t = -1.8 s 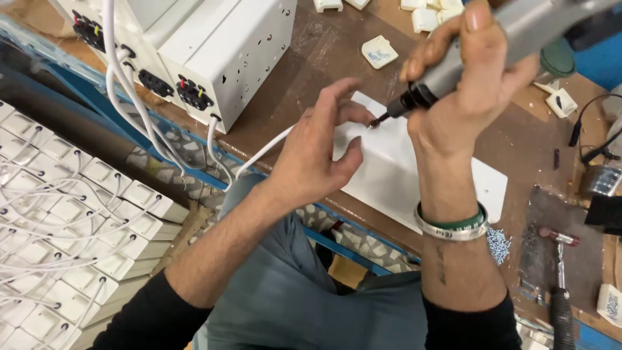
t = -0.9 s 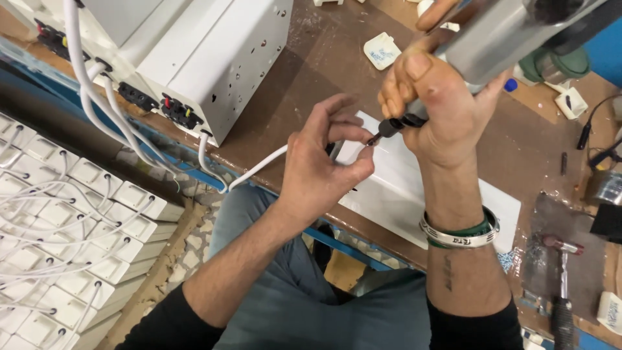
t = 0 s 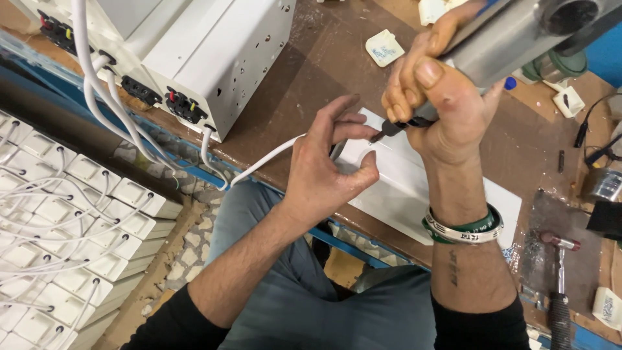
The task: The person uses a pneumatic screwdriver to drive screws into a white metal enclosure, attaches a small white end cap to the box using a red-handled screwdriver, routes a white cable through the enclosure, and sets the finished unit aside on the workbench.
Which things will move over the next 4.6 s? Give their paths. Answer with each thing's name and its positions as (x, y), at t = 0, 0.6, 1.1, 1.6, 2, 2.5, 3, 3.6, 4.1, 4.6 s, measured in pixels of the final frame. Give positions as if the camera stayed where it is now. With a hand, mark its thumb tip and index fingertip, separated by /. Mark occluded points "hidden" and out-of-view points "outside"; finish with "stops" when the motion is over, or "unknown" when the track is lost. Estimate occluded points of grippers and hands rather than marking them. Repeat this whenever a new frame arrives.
white metal enclosure: (412, 187) (419, 194) (431, 200) (425, 203) (408, 220) (371, 258) (424, 195) (441, 202) (434, 223) (431, 206)
silver pneumatic screwdriver: (491, 53) (491, 50) outside (552, 191) stops
left hand: (371, 158)/(352, 96) (373, 157)/(354, 99) (368, 158)/(363, 117) (374, 161)/(367, 118) (347, 197)/(333, 146) (301, 221)/(300, 204) (354, 205)/(366, 134) (433, 241)/(424, 158) (426, 262)/(423, 179) (428, 241)/(422, 165)
right hand: (429, 68)/(435, 47) (424, 68)/(431, 50) outside (524, 180)/(547, 165) (497, 190)/(509, 193) (441, 278)/(411, 272) (434, 248)/(466, 207) (548, 247)/(508, 203) (541, 269)/(502, 225) (526, 238)/(500, 207)

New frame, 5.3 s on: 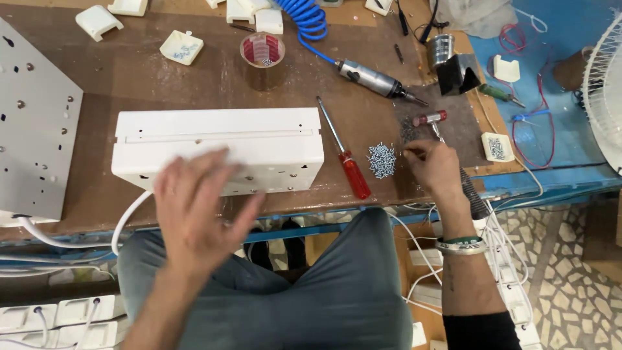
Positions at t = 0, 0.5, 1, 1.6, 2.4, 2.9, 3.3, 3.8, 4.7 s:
silver pneumatic screwdriver: (374, 81) (374, 81) (374, 81) (374, 81) (416, 132) (392, 179) (386, 184) (380, 183) (381, 194)
small silver screw: hidden hidden (309, 234) (288, 241) (281, 230) (289, 247) (284, 251) (284, 247) (286, 238)
left hand: (261, 195)/(234, 163) (302, 281)/(292, 262) (314, 245)/(306, 224) (286, 248)/(286, 239) (275, 242)/(280, 232) (280, 263)/(289, 250) (274, 268)/(285, 252) (277, 262)/(285, 249) (273, 249)/(286, 236)
right hand: (406, 152)/(408, 146) (393, 144)/(397, 138) (319, 238)/(319, 226) (369, 103)/(377, 92) (431, 100)/(412, 88) (403, 153)/(406, 129) (398, 152)/(397, 132) (386, 162)/(397, 133) (397, 173)/(402, 149)

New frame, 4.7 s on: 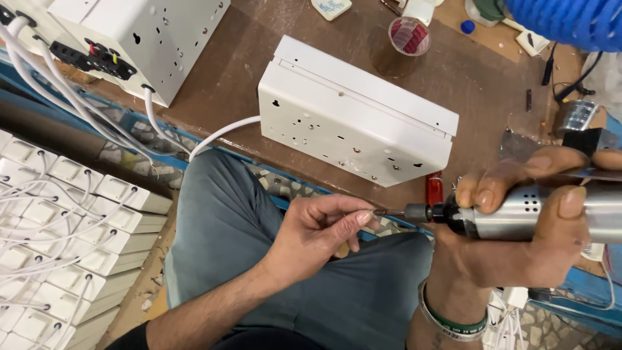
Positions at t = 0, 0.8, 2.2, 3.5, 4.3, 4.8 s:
white metal enclosure: (357, 112) (357, 112) (357, 112) (352, 123) stops
silver pneumatic screwdriver: (535, 212) (560, 208) outside outside (598, 47) (592, 61)
small silver screw: (374, 213) (390, 216) (447, 127) (452, 138) (444, 132) (442, 137)
left hand: (360, 217)/(372, 211) (382, 223)/(390, 215) (448, 138)/(446, 124) (433, 194)/(409, 122) (430, 192)/(410, 117) (434, 190)/(428, 99)
right hand: (563, 200)/(570, 180) (555, 185)/(611, 154) outside (593, 43)/outside (552, 33)/outside (527, 67)/(567, 40)

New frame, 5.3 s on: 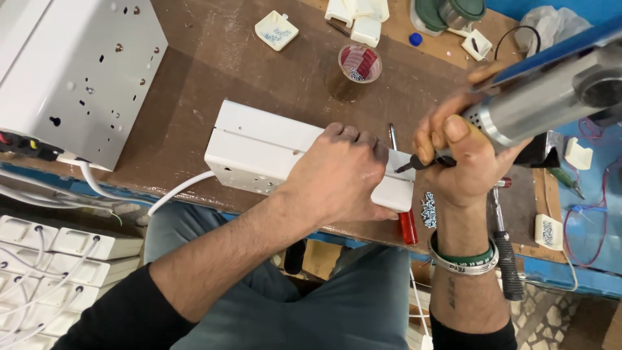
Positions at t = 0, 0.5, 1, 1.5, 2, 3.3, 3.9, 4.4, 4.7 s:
white metal enclosure: (306, 158) (310, 158) (312, 158) (320, 163) (308, 151) stops
silver pneumatic screwdriver: (525, 109) (525, 114) (532, 100) outside (595, 306) (597, 318) (474, 264) (442, 236) (424, 232)
small silver screw: (395, 172) (396, 172) (394, 158) stops
small silver screw: hidden hidden hidden hidden hidden hidden (321, 271) (295, 255) (293, 248)
left hand: (393, 220)/(361, 162) (392, 219)/(360, 162) (395, 221)/(367, 156) (415, 226)/(413, 179) (424, 191)/(434, 184) (471, 224)/(468, 216) (310, 278)/(324, 263) (284, 265)/(297, 247) (280, 257)/(293, 242)
right hand: (449, 121)/(477, 87) (445, 125)/(472, 96) (450, 115)/(474, 94) outside (556, 298)/(555, 275) (557, 309)/(556, 296) (467, 242)/(476, 212) (439, 220)/(428, 219) (413, 214)/(421, 189)

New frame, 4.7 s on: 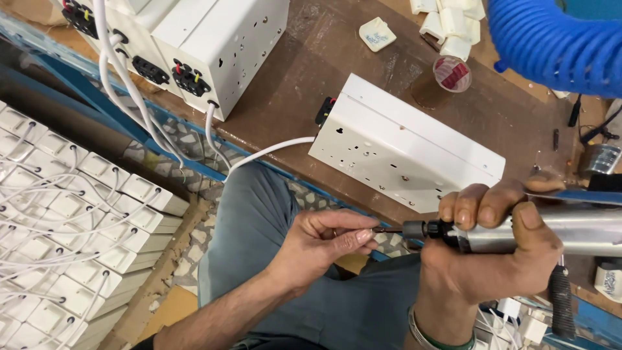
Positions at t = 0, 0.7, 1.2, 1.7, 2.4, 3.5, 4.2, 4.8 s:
silver pneumatic screwdriver: (530, 231) (540, 161) (492, 38) (469, 22) (469, 17) (459, 17) (458, 11) (570, 37)
small silver screw: (375, 229) (388, 166) (362, 101) (354, 99) (357, 106) (357, 105) (358, 104) (362, 107)
left hand: (364, 234)/(375, 224) (368, 180)/(362, 133) (389, 117)/(360, 65) (383, 113)/(354, 85) (372, 108)/(362, 101) (373, 108)/(357, 92) (375, 110)/(358, 93) (384, 114)/(367, 80)
right hand: (523, 212)/(531, 193) (581, 134)/(563, 129) (465, 21)/outside (432, 25)/outside (415, 30)/(430, 14) (415, 29)/(418, 11) (408, 30)/(416, 19) outside

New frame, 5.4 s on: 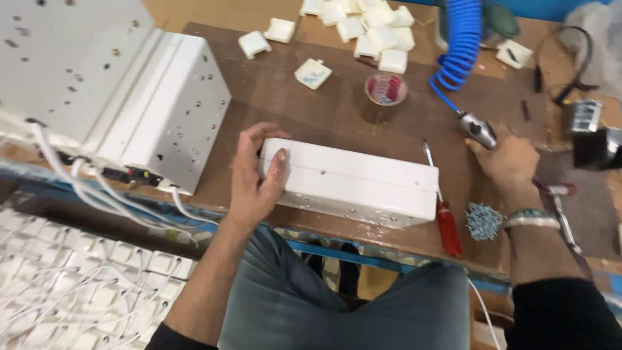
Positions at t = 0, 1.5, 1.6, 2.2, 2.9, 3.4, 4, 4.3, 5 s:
white metal enclosure: (348, 182) (352, 182) (353, 183) (356, 182) (353, 185) (348, 178) (344, 181) (321, 168) (384, 154)
silver pneumatic screwdriver: (491, 139) (505, 154) stops
left hand: (283, 152)/(270, 126) (318, 171)/(312, 162) (317, 173)/(313, 162) (318, 169)/(317, 165) (279, 151)/(283, 140) (320, 208)/(330, 198) (250, 162)/(264, 148) (236, 197)/(244, 164) (365, 272)/(357, 210)
right hand: (465, 144)/(487, 131) (405, 201)/(432, 164) (405, 202)/(432, 165) (381, 216)/(426, 165) (380, 215)/(426, 165) (385, 214)/(428, 163) (383, 226)/(424, 181) (378, 180)/(388, 158) (414, 155)/(392, 141)

